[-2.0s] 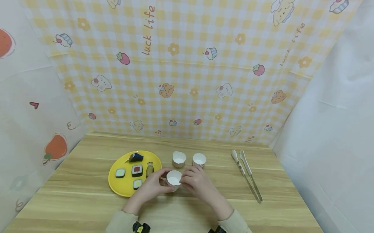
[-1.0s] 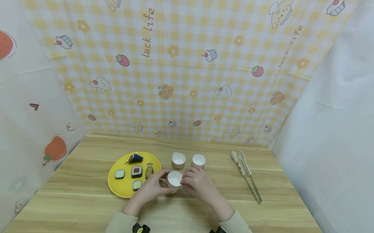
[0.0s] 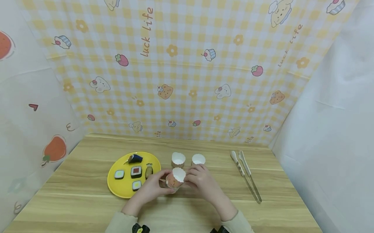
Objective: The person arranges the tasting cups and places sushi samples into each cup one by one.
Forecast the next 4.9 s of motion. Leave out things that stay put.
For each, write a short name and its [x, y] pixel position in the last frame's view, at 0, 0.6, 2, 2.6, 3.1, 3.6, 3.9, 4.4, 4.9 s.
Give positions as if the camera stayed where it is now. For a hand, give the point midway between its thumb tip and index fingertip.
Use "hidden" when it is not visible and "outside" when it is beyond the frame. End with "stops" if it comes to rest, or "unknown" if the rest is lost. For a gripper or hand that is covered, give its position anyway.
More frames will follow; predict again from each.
pink patterned paper cup: [177, 177] [182, 172] [203, 164] [210, 161] [215, 161] stops
right hand: [183, 184] [185, 179] [204, 171] [210, 167] [214, 167] stops

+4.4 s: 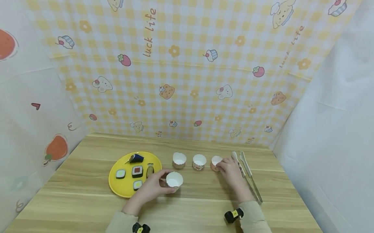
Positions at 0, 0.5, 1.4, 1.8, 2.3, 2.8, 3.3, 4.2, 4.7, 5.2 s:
right hand: [215, 168] [215, 169] [214, 167] [211, 167] [206, 168] [198, 174] [192, 181] [181, 190] [178, 192] [177, 193]

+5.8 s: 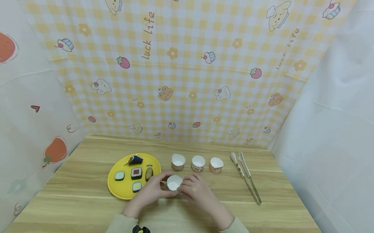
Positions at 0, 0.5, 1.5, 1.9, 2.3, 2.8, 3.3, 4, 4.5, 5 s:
green patterned paper cup: [175, 183] [175, 184] [174, 184] [175, 184] [175, 183] [176, 181] [179, 176] [182, 171] [183, 171] [180, 175]
white patterned paper cup: [174, 187] [174, 187] [173, 188] [173, 188] [173, 188] [171, 187] [171, 185] [167, 182] [165, 181] [163, 179]
left hand: [174, 185] [174, 186] [173, 185] [174, 186] [174, 186] [172, 185] [171, 184] [166, 183] [163, 181] [161, 180]
right hand: [177, 195] [177, 195] [176, 194] [177, 194] [178, 193] [179, 189] [181, 184] [183, 180] [184, 180] [181, 183]

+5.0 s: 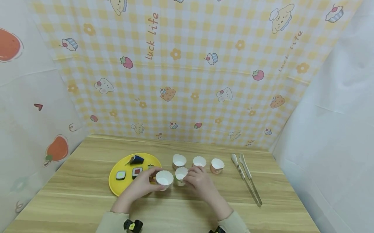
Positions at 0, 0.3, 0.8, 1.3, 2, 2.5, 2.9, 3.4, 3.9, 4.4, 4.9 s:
white patterned paper cup: [164, 179] [164, 179] [163, 179] [163, 179] [163, 178] [163, 178] [165, 179] [166, 182] [168, 185] stops
left hand: [162, 180] [162, 180] [161, 179] [161, 179] [161, 179] [162, 179] [163, 180] [165, 182] [168, 185] [170, 187] [171, 186]
right hand: [182, 184] [181, 186] [178, 188] [177, 189] [177, 187] [177, 184] [176, 184] [171, 189] [171, 192] [173, 195] [174, 195]

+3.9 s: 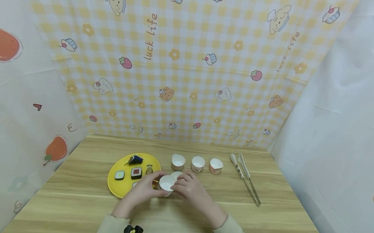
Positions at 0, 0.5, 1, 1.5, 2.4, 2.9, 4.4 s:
white patterned paper cup: [167, 184] [169, 186] [170, 186] [170, 185] [174, 182] [180, 178] [200, 174]
left hand: [166, 185] [168, 186] [170, 186] [169, 185] [165, 182] [155, 180] [120, 172]
right hand: [169, 192] [171, 194] [173, 194] [174, 194] [178, 191] [183, 188] [202, 184]

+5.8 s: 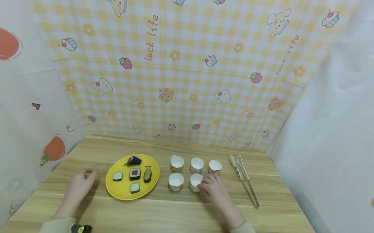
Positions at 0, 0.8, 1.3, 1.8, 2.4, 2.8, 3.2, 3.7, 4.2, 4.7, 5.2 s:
left hand: [90, 170] [98, 173] [101, 174] [105, 176] [104, 179] stops
right hand: [197, 190] [196, 191] [197, 191] [205, 189] [217, 183] [226, 180] [235, 178] [243, 177] [246, 180] stops

